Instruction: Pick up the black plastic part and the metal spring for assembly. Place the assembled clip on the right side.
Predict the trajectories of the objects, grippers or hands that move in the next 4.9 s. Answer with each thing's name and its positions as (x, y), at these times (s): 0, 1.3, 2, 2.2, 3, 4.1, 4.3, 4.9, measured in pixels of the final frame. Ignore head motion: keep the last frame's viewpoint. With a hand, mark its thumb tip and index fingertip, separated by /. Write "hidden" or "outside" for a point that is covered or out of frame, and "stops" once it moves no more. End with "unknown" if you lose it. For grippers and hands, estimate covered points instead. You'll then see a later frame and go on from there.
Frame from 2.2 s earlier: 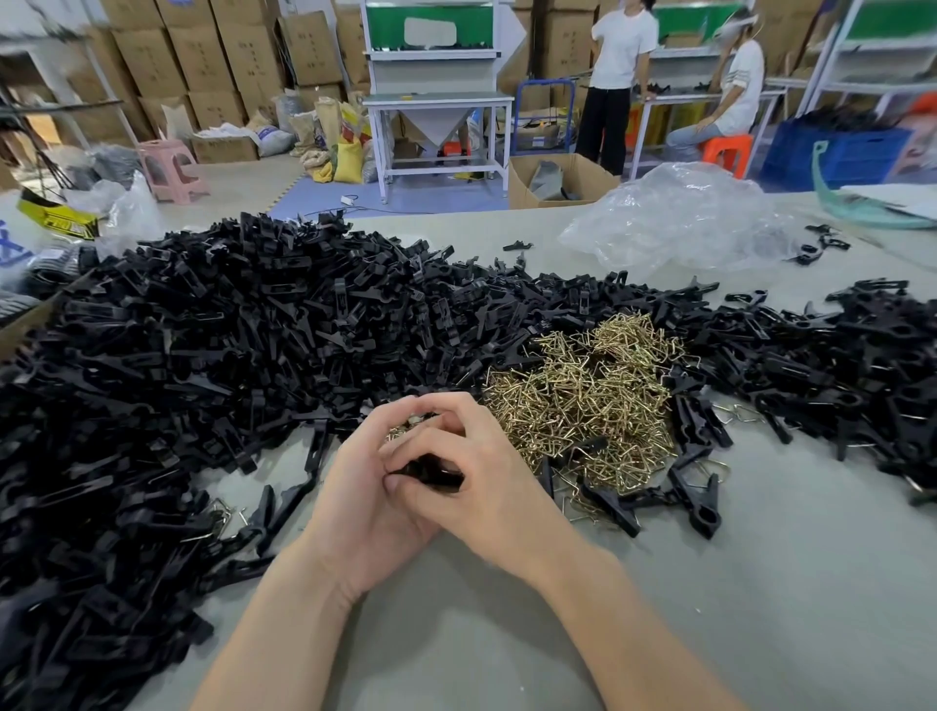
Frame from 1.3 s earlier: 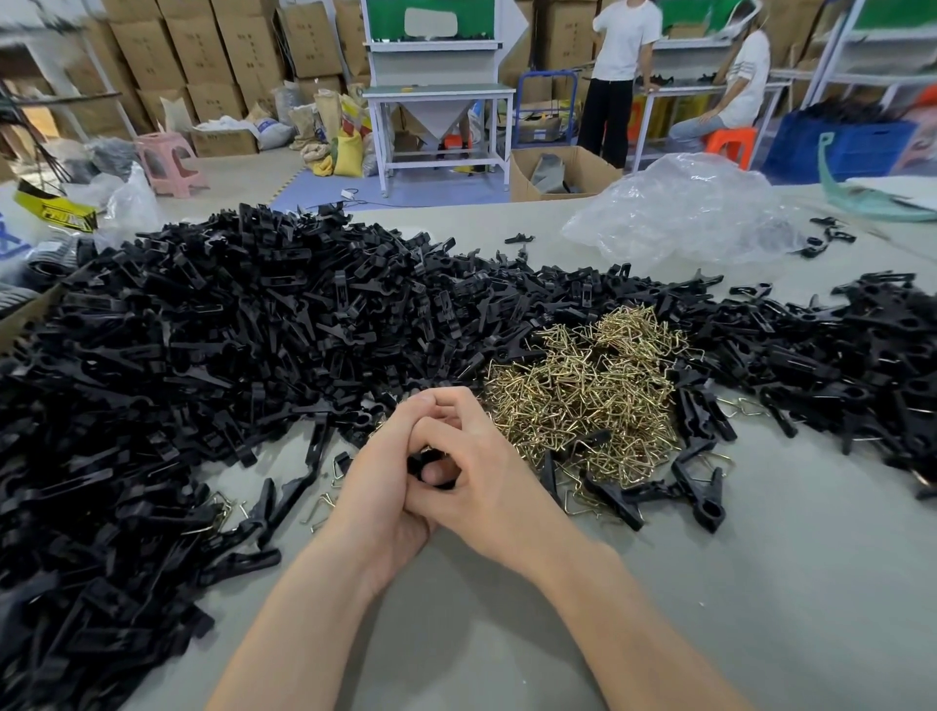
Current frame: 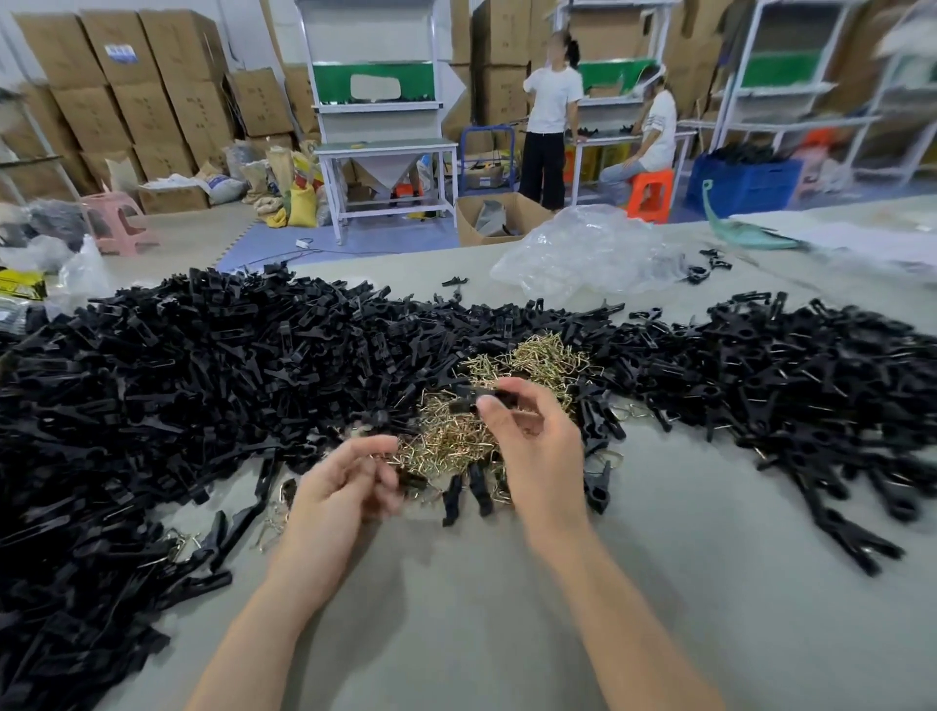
black plastic spring clip: hidden hidden (268, 441) (258, 437) (272, 461) (361, 425) (366, 424) (368, 414)
left hand: (368, 463)/(396, 444) (289, 467)/(285, 439) (264, 450)/(259, 436) (256, 441)/(248, 433) (251, 414)/(261, 403) (347, 424)/(344, 380) (351, 428)/(353, 383) (355, 421)/(377, 409)
right hand: (480, 397)/(490, 383) (411, 432)/(393, 398) (409, 432)/(391, 401) (409, 432)/(389, 402) (317, 468)/(315, 453) (363, 437)/(378, 401) (362, 445)/(366, 410) (391, 424)/(381, 406)

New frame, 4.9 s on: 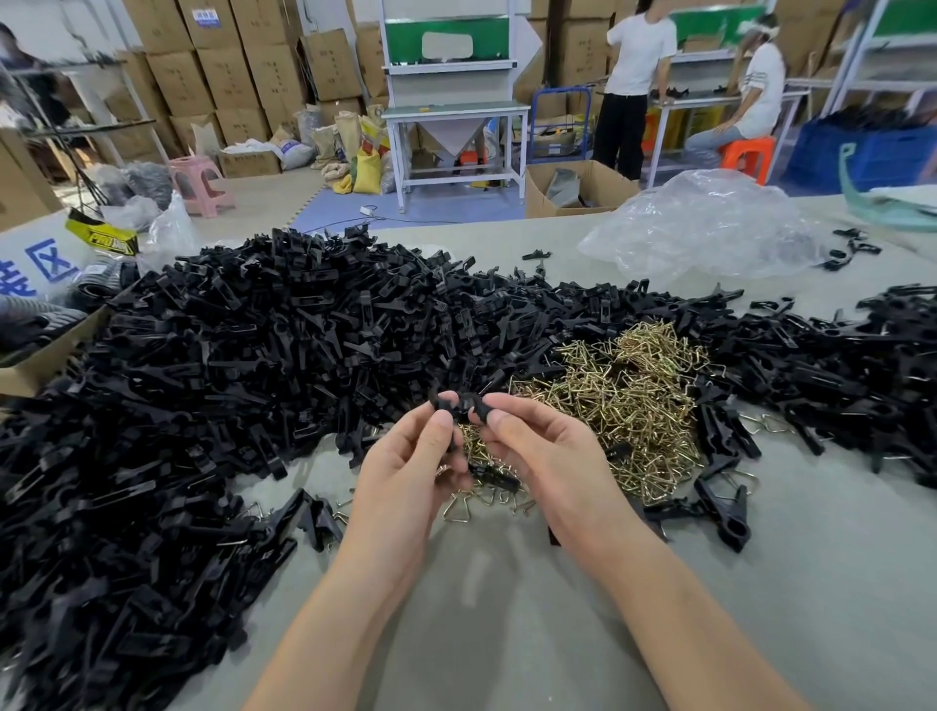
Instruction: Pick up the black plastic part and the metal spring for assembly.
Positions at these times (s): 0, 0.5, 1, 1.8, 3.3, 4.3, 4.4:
black plastic spring clip: (463, 408) (468, 402) (472, 406) (489, 422) (481, 415) stops
left hand: (449, 415)/(473, 403) (456, 419)/(455, 398) (466, 424)/(467, 411) (465, 425)/(487, 401) (438, 409)/(466, 436) (464, 416)/(497, 425) (475, 423)/(502, 432)
right hand: (486, 420)/(478, 400) (489, 414)/(492, 409) (480, 422)/(486, 419) (493, 415)/(475, 393) (497, 417)/(485, 390) (496, 420)/(476, 398) (498, 415)/(478, 397)

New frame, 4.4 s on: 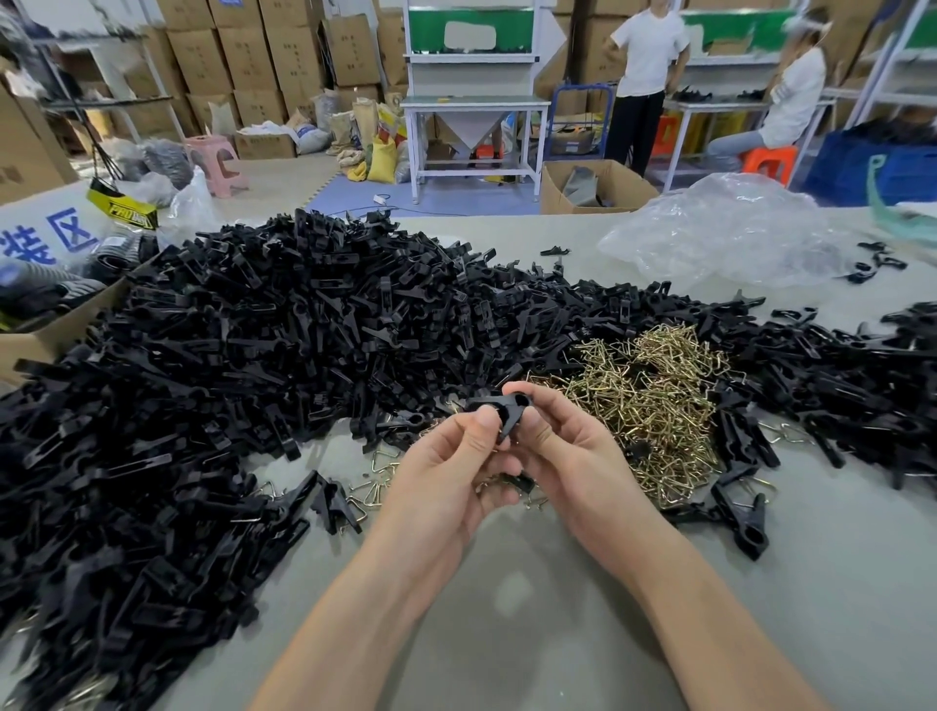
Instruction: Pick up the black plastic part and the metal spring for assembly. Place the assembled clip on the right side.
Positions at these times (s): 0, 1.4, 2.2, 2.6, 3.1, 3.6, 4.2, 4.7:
black plastic spring clip: (502, 410) (491, 421) outside hidden hidden hidden hidden hidden
left hand: (498, 414)/(524, 424) (478, 412)/(503, 391) (450, 398)/(516, 412) (435, 448)/(403, 416) (416, 438)/(401, 426) (338, 395)/(361, 389) (326, 387)/(340, 387) (349, 413)/(328, 431)
right hand: (519, 408)/(499, 388) (513, 420)/(489, 405) (915, 288)/(843, 294) (618, 376)/(613, 343) (513, 414)/(492, 383) (520, 416)/(499, 386) (525, 418)/(500, 390) (522, 419)/(493, 395)

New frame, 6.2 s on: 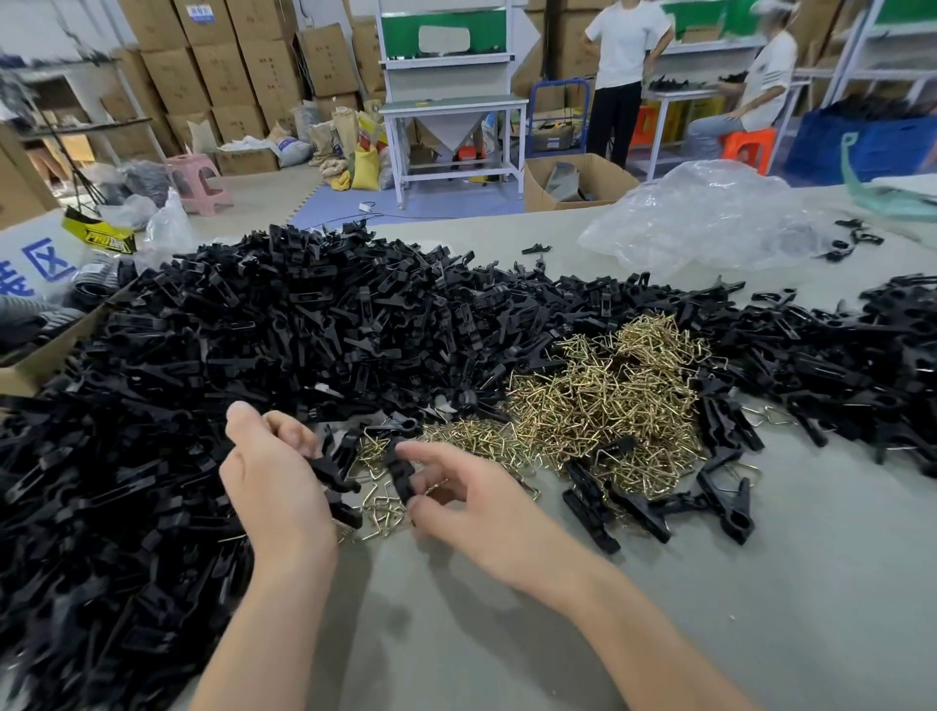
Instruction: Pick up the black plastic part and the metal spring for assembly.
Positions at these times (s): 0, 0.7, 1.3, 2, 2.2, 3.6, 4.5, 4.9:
black plastic spring clip: (400, 469) (449, 413) (469, 403) (473, 403) (474, 402) (473, 405) (477, 407) (496, 402)
left hand: (246, 405)/(296, 453) (413, 405)/(425, 382) (416, 401)/(432, 385) (444, 414)/(454, 392) (434, 416)/(457, 399) (456, 421)/(461, 407) (458, 422)/(469, 413) (451, 424)/(460, 407)
right hand: (408, 501)/(385, 452) (434, 442)/(440, 400) (465, 414)/(454, 392) (472, 419)/(473, 376) (470, 418)/(471, 382) (469, 427)/(474, 374) (470, 425)/(474, 375) (503, 405)/(501, 384)

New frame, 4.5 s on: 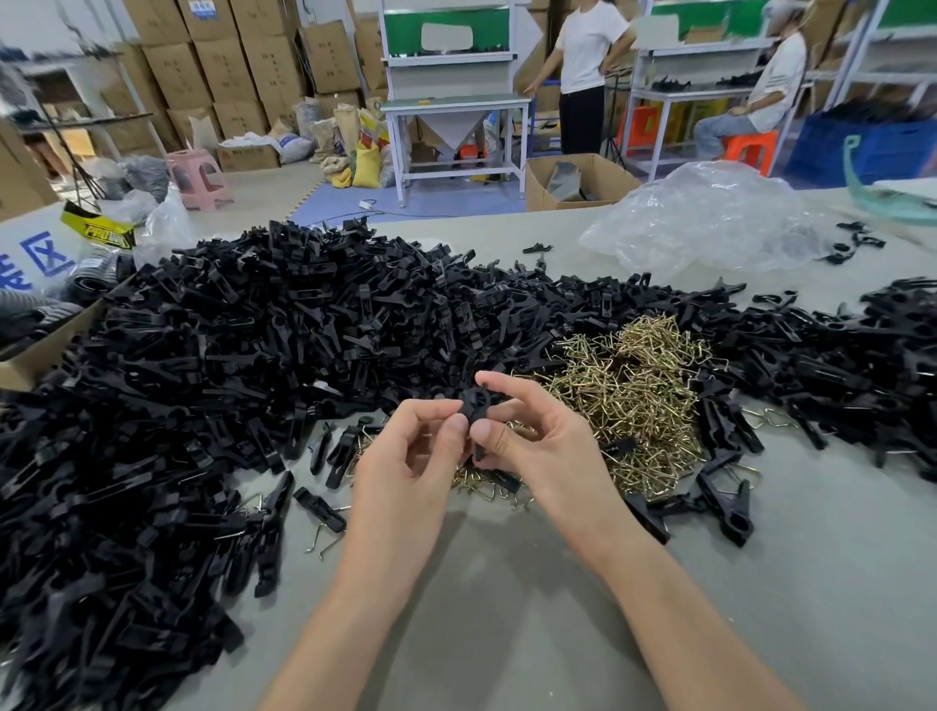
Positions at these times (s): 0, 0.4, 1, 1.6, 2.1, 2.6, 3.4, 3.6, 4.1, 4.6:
black plastic spring clip: (476, 406) (494, 402) (546, 382) (534, 389) (472, 420) (485, 406) (471, 438) (460, 466) (457, 481) (470, 494)
brass wire spring: hidden hidden hidden (436, 417) (438, 434) (452, 416) (454, 428) hidden hidden hidden
left hand: (457, 421)/(467, 412) (449, 423)/(459, 406) (437, 456)/(449, 434) (414, 435)/(447, 401) (458, 440)/(477, 399) (440, 416)/(444, 403) (460, 412)/(499, 437) (447, 404)/(503, 443) (448, 407)/(495, 434) (466, 412)/(507, 439)
right hand: (469, 424)/(473, 374) (501, 405)/(500, 383) (554, 372)/(552, 356) (539, 375)/(532, 365) (492, 399)/(466, 393) (507, 397)/(500, 382) (457, 460)/(460, 431) (450, 483)/(442, 460) (420, 497)/(416, 476) (435, 516)/(444, 494)

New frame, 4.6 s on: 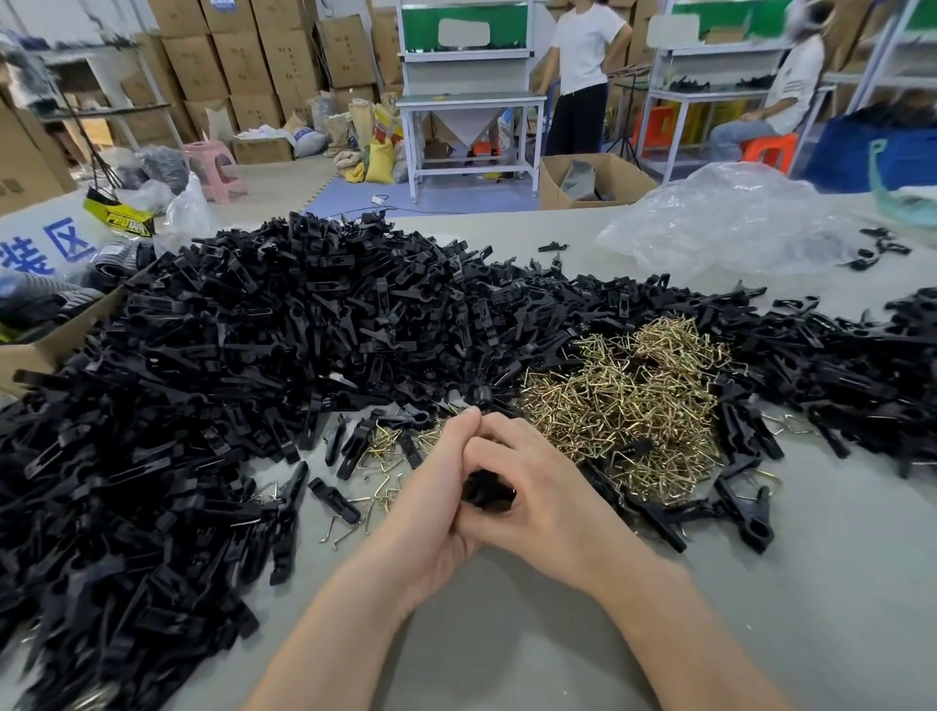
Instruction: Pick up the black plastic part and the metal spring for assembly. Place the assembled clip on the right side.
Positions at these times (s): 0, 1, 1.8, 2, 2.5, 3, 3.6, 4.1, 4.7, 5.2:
black plastic spring clip: (488, 490) (633, 387) hidden hidden hidden hidden hidden hidden hidden hidden
black plastic clip half: hidden hidden hidden hidden hidden (308, 420) (510, 427) (508, 397) (513, 403) (482, 415)
black plastic clip half: hidden hidden hidden hidden hidden hidden (446, 432) (458, 402) (485, 433) (470, 435)
left hand: (484, 408)/(525, 437) (472, 427)/(504, 420) (346, 444)/(312, 442) (381, 443)/(344, 429) (375, 437)/(368, 434) (317, 398)/(313, 389) (469, 420)/(489, 410) (452, 410)/(461, 378) (461, 408)/(484, 415) (462, 409)/(448, 387)
right hand: (453, 511)/(462, 489) (618, 399)/(629, 376) (490, 444)/(468, 390) (493, 442)/(468, 398) (507, 429)/(479, 397) (514, 424)/(490, 392) (472, 419)/(462, 389) (500, 414)/(496, 372) (500, 407)/(499, 375) (480, 433)/(479, 385)

